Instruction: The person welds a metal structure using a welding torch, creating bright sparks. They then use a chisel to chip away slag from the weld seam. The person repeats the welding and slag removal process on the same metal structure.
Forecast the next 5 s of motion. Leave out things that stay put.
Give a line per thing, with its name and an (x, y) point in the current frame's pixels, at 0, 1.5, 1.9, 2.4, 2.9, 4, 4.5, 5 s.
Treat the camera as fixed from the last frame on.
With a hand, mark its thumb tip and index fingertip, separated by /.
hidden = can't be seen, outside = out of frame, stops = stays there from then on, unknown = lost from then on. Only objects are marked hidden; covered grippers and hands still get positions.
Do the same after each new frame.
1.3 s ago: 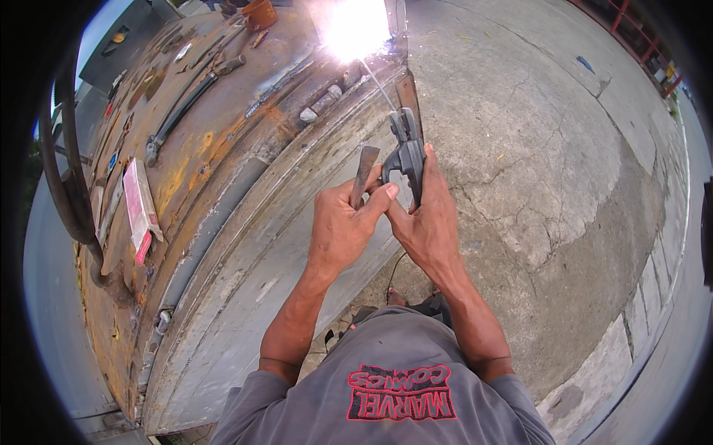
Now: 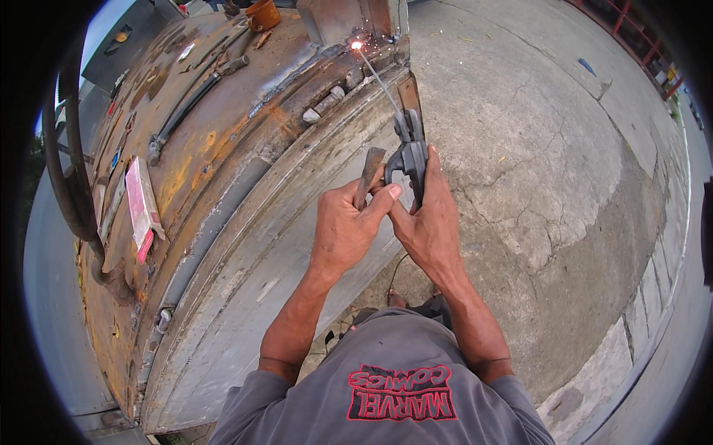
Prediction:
left hand: (396, 187)/(387, 184) (396, 187)/(387, 187) (394, 187)/(379, 170) (395, 185)/(378, 167) (393, 186)/(378, 168) (398, 185)/(383, 187) stops

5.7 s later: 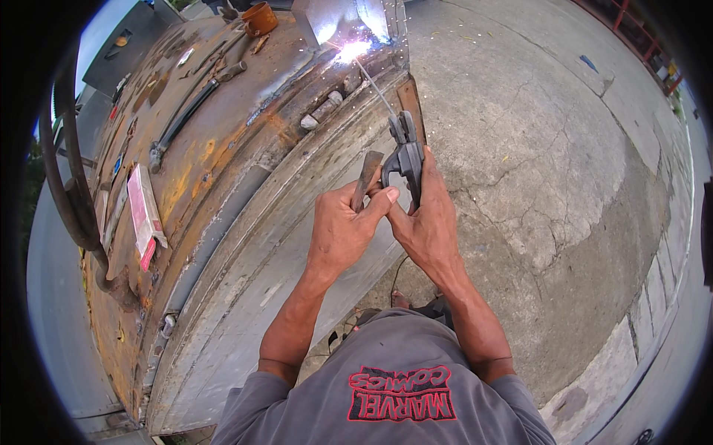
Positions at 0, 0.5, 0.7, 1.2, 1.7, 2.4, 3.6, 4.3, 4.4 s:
left hand: (393, 191)/(381, 198) (392, 197)/(376, 178) (393, 197)/(374, 178) (391, 192)/(377, 205) (389, 190)/(377, 200) (389, 195)/(371, 177) (392, 196)/(378, 189) (388, 198)/(369, 180) (388, 197)/(368, 179)

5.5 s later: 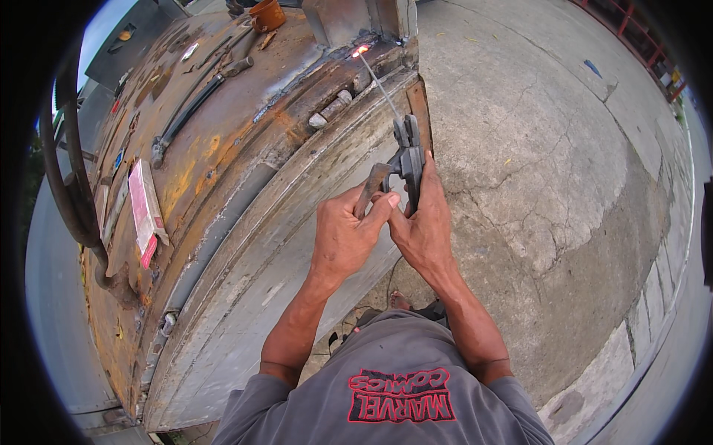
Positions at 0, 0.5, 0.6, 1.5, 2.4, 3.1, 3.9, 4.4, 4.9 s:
black welding electrode holder with rod: (411, 162) (409, 162) (407, 162) (412, 162) (417, 160) (410, 163) (421, 164) (458, 166) (500, 151)
flat steel chisel: (370, 190) (367, 191) (367, 191) (371, 191) (373, 193) (370, 194) (369, 198) (366, 241) (428, 233)
left hand: (394, 196)/(384, 202) (392, 200)/(374, 180) (392, 199)/(374, 179) (395, 200)/(377, 179) (396, 201)/(379, 177) (394, 198)/(385, 197) (396, 205)/(378, 182) (390, 234)/(376, 240) (451, 222)/(436, 229)
right hand: (385, 198)/(429, 154) (384, 200)/(426, 156) (384, 200)/(426, 156) (387, 195)/(429, 150) (392, 197)/(433, 151) (385, 200)/(428, 154) (386, 198)/(438, 149) (426, 202)/(466, 151) (488, 190)/(495, 155)

